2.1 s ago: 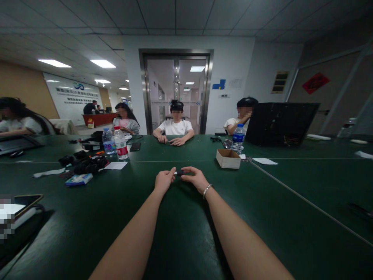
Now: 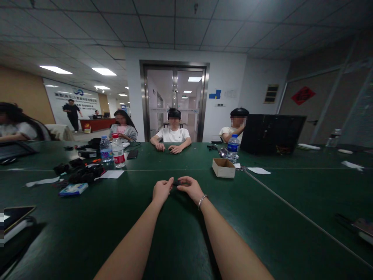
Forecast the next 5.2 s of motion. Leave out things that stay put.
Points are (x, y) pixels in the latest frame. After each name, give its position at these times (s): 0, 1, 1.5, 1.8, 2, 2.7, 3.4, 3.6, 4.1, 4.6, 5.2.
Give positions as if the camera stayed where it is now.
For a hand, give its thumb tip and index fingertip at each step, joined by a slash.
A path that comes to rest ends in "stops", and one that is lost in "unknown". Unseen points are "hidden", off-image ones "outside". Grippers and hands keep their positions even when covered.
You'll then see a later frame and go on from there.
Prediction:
left hand: (173, 177)/(172, 187) (177, 183)/(175, 182) (174, 178)/(172, 189) (176, 182)/(175, 181) (173, 178)/(173, 181) (174, 180)/(174, 185) (173, 179)/(173, 184) (175, 181)/(173, 179) (175, 185)/(175, 182) (171, 179)/(174, 182) (173, 181)/(176, 181)
right hand: (177, 188)/(179, 180) (180, 180)/(180, 181) (178, 187)/(179, 180) (179, 182)/(180, 180) (179, 181)/(180, 180) (178, 183)/(179, 181) (179, 182)/(180, 180) (179, 182)/(180, 180) (178, 182)/(180, 180) (178, 184)/(178, 181) (177, 185)/(177, 181)

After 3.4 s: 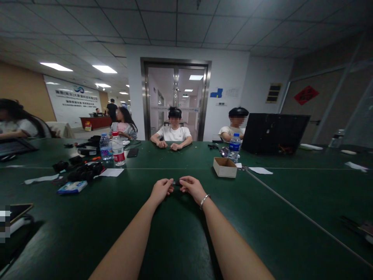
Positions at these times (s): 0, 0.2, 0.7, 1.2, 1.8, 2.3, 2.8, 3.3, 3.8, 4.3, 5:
left hand: (173, 178)/(173, 183) (175, 180)/(173, 178) (176, 184)/(175, 180) (172, 178)/(175, 181) (174, 180)/(176, 180) (173, 178)/(176, 182) (172, 177)/(175, 182) (173, 178)/(173, 184) (175, 180)/(175, 175) (174, 178)/(173, 178) (175, 180)/(175, 180)

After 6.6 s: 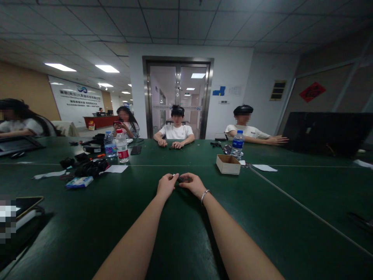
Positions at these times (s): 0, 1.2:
left hand: (178, 174)/(177, 180) (184, 180)/(185, 175)
right hand: (179, 186)/(180, 177) (179, 189)/(182, 185)

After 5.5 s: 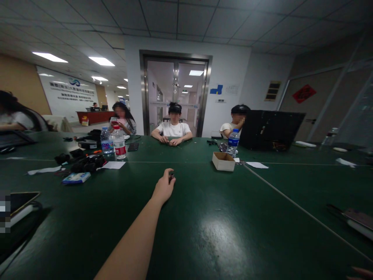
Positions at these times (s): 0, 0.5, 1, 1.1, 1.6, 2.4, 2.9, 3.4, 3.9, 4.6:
left hand: (175, 179)/(174, 171) (176, 178)/(175, 176) (174, 177)/(174, 175) (173, 176)/(174, 174) (177, 175)/(176, 174) (177, 177)/(175, 174) (177, 175)/(175, 174) (175, 171)/(172, 180) (178, 177)/(175, 174) (177, 174)/(175, 177)

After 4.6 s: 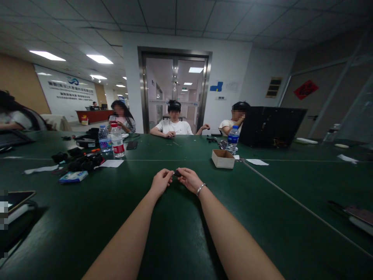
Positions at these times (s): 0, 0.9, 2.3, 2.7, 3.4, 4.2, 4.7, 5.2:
right hand: (177, 170)/(178, 171) (176, 171)/(178, 171) (176, 171)/(177, 172) (176, 171)/(177, 172) (176, 172)/(177, 172) (175, 172)/(176, 172) (176, 173)/(176, 171) (174, 177)/(175, 172)

